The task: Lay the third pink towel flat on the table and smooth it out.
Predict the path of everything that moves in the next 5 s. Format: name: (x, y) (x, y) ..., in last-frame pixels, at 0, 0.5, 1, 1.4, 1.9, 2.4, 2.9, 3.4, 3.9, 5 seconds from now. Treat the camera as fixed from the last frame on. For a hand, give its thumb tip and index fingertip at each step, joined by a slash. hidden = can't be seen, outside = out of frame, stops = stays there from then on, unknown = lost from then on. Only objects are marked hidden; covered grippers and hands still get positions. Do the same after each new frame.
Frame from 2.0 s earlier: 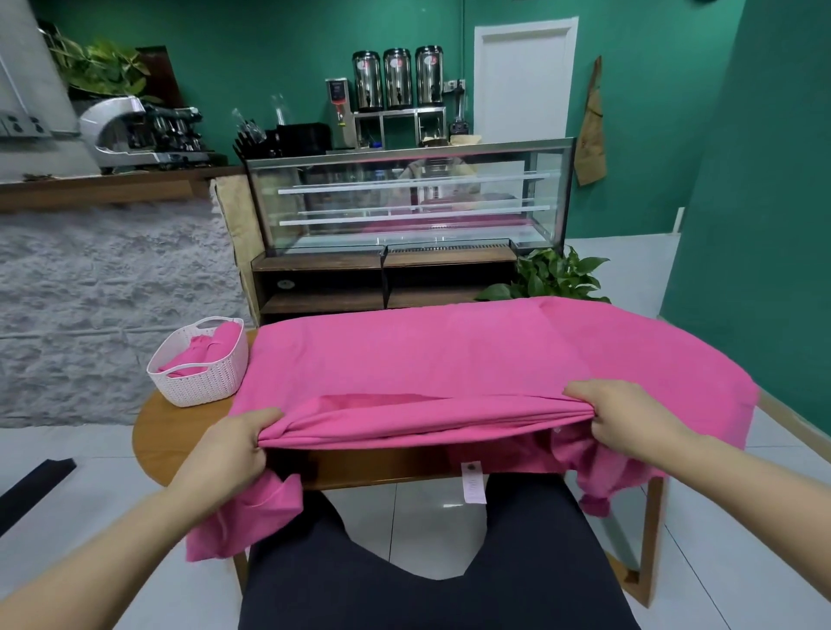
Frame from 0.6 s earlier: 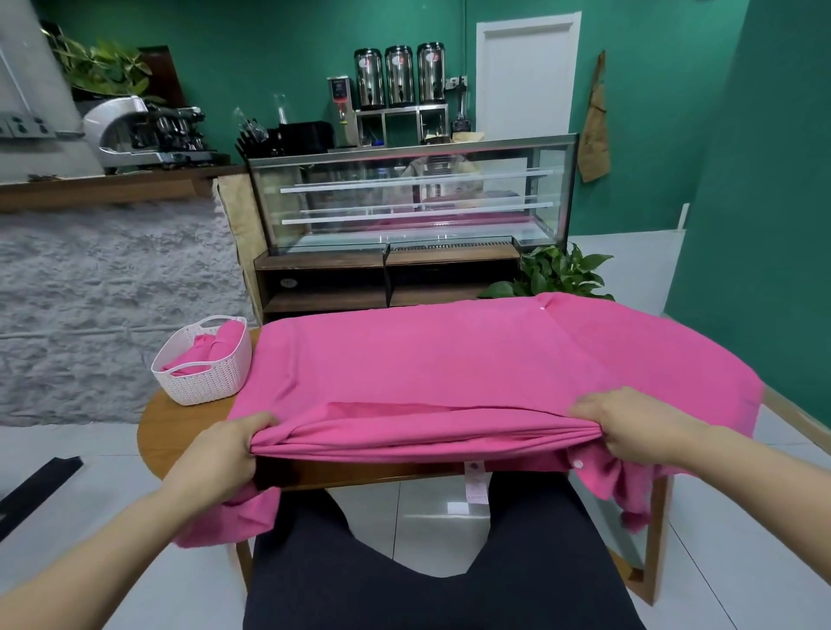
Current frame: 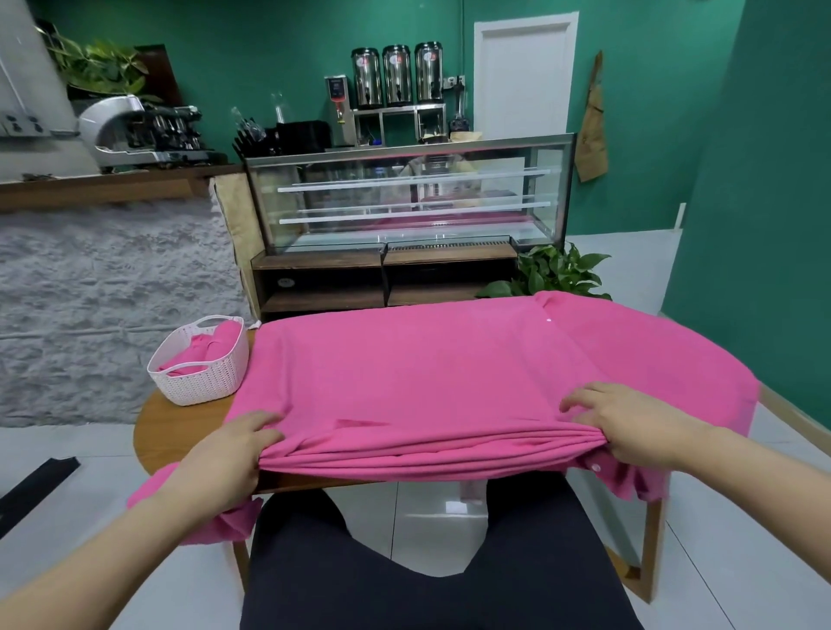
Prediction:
large pink towel: (448, 409) (448, 414) (447, 416) (447, 419) (440, 410) (432, 388) (429, 391) (418, 377) (417, 377) (410, 376)
left hand: (227, 490)/(270, 468) (295, 490)/(288, 442) (270, 470)/(275, 457) (295, 448)/(266, 459) (303, 380)/(286, 385) (318, 308)/(312, 329) (317, 294)/(318, 298) (317, 259)/(321, 266) (333, 316)/(334, 321) (326, 323)/(329, 324)
right hand: (602, 448)/(580, 447) (579, 462)/(591, 450) (595, 452)/(583, 447) (567, 456)/(583, 445) (553, 356)/(541, 356) (516, 288)/(519, 299) (488, 289)/(490, 295) (465, 249)/(472, 257) (451, 309)/(457, 307) (429, 312)/(429, 306)

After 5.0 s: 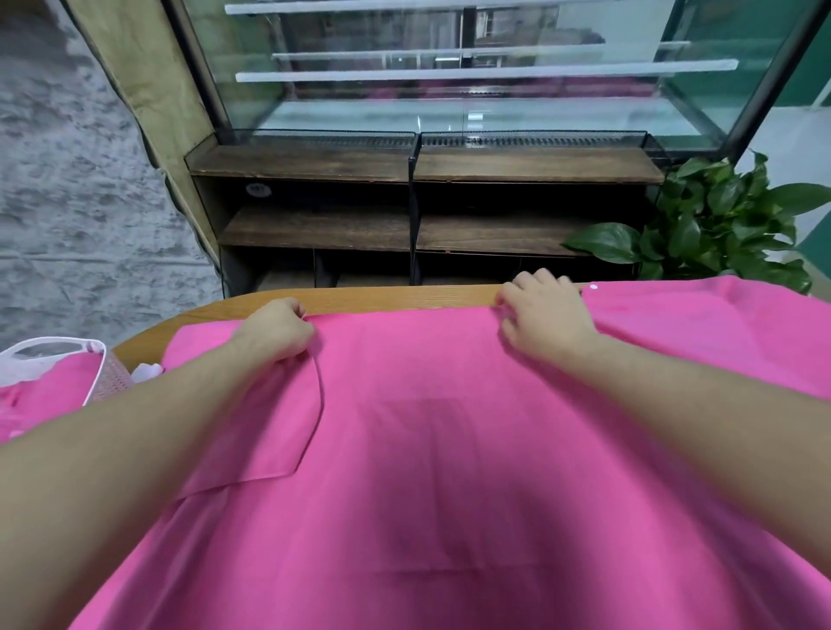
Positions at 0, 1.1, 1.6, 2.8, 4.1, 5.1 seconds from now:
large pink towel: (461, 461) (460, 464) (468, 474) (412, 463) (393, 455) (420, 470)
left hand: (299, 333)/(305, 333) (325, 367)/(284, 324) (314, 456)/(304, 365) (200, 374)/(205, 374) (201, 372)/(202, 371) (173, 451)/(165, 476)
right hand: (506, 317)/(504, 300) (414, 364)/(414, 334) (469, 359)/(464, 331) (278, 314)/(289, 311) (260, 296)/(257, 284) (211, 412)/(229, 388)

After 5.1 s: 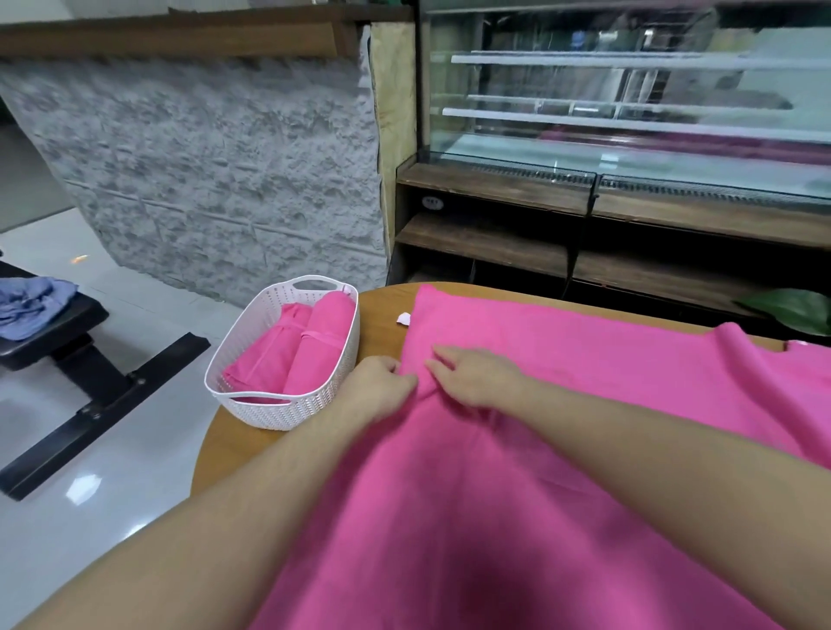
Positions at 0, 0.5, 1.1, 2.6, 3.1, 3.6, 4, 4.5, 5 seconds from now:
large pink towel: (610, 455) (610, 461) (611, 460) (611, 469) (616, 468) (616, 488) (627, 489) (627, 489) (655, 469)
left hand: (414, 379)/(407, 395) (389, 424)/(393, 445) (354, 497)/(366, 513) outside outside (321, 527)/(299, 554) (592, 507)/(600, 518) outside outside
right hand: (431, 361)/(433, 349) (413, 364)/(430, 346) (414, 360)/(426, 344) (374, 496)/(376, 448) (364, 514)/(371, 459) (503, 499)/(475, 472) (761, 504)/(717, 478) outside outside

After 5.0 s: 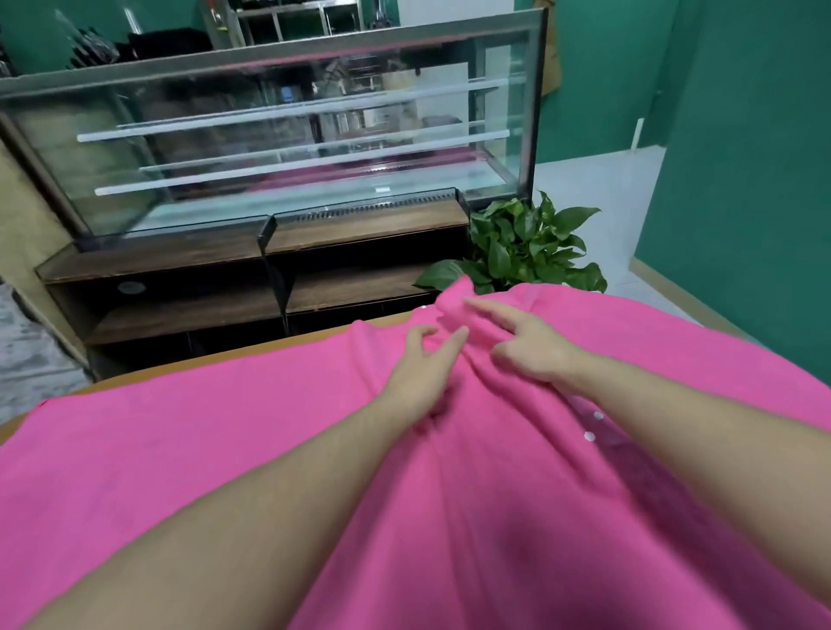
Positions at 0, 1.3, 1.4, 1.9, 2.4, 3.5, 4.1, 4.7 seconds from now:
large pink towel: (403, 455) (431, 463) (428, 460) (431, 458) (434, 455) (399, 458) (390, 458) (386, 481)
left hand: (468, 329)/(445, 332) (448, 314)/(449, 296) (448, 325)/(445, 305) (444, 319)/(441, 325) (440, 309)/(438, 315) (566, 435)/(553, 422) (641, 579)/(612, 514) outside/(665, 584)
right hand: (498, 358)/(464, 306) (513, 317)/(518, 320) (512, 321)/(513, 323) (520, 301)/(512, 302) (518, 305)/(522, 307) (579, 415)/(578, 424) (669, 535)/(663, 548) outside

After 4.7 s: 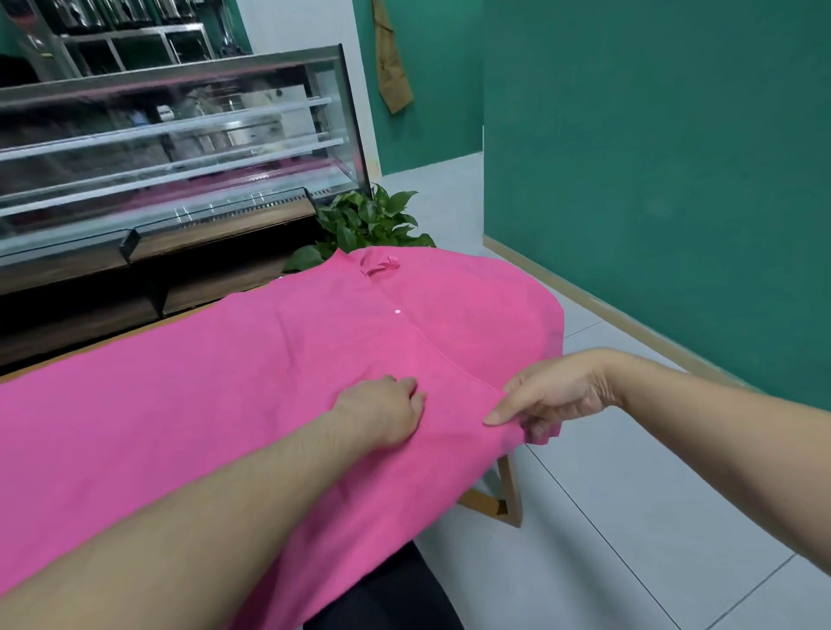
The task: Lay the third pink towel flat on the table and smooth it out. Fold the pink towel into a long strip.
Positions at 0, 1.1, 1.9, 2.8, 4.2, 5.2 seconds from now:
large pink towel: (266, 416) (256, 434) (222, 414) (227, 401) (220, 392) (188, 421)
left hand: (419, 387)/(410, 382) (306, 400)/(307, 385) (160, 400)/(160, 387) (108, 352)/(107, 341) (93, 335)/(98, 332) (95, 498)/(91, 467)
right hand: (490, 424)/(502, 431) (352, 393)/(354, 392) (212, 375)/(217, 365) (247, 301)/(247, 283) (235, 287)/(239, 279) (147, 476)/(144, 446)

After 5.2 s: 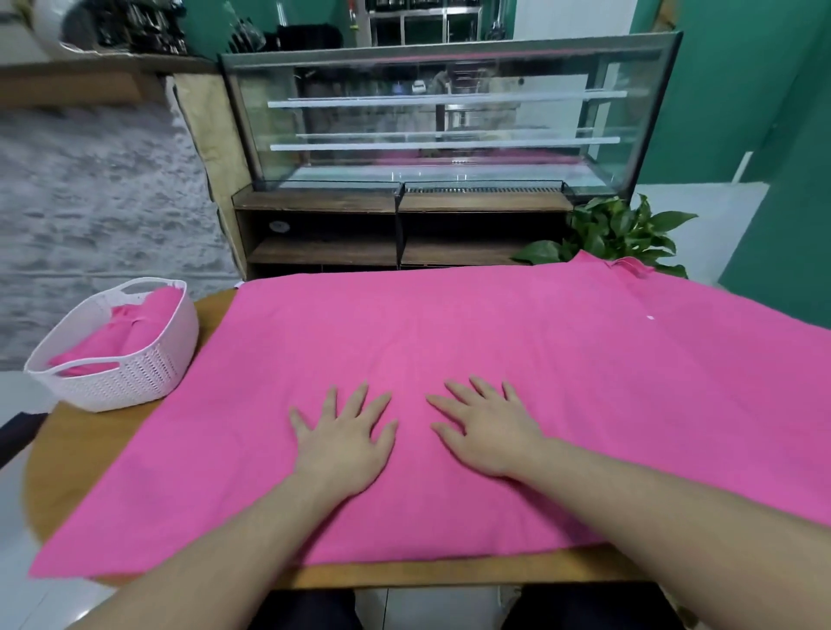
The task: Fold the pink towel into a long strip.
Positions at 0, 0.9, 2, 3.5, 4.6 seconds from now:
large pink towel: (474, 383) (449, 413) (470, 418) (520, 422) (492, 401)
left hand: (394, 417)/(386, 386) (244, 506)/(232, 458) (410, 485)/(406, 444) (472, 597)/(464, 517) (338, 504)/(368, 463)
right hand: (436, 419)/(429, 388) (390, 501)/(388, 453) (412, 494)/(410, 437) (585, 554)/(550, 495) (625, 508)/(573, 465)

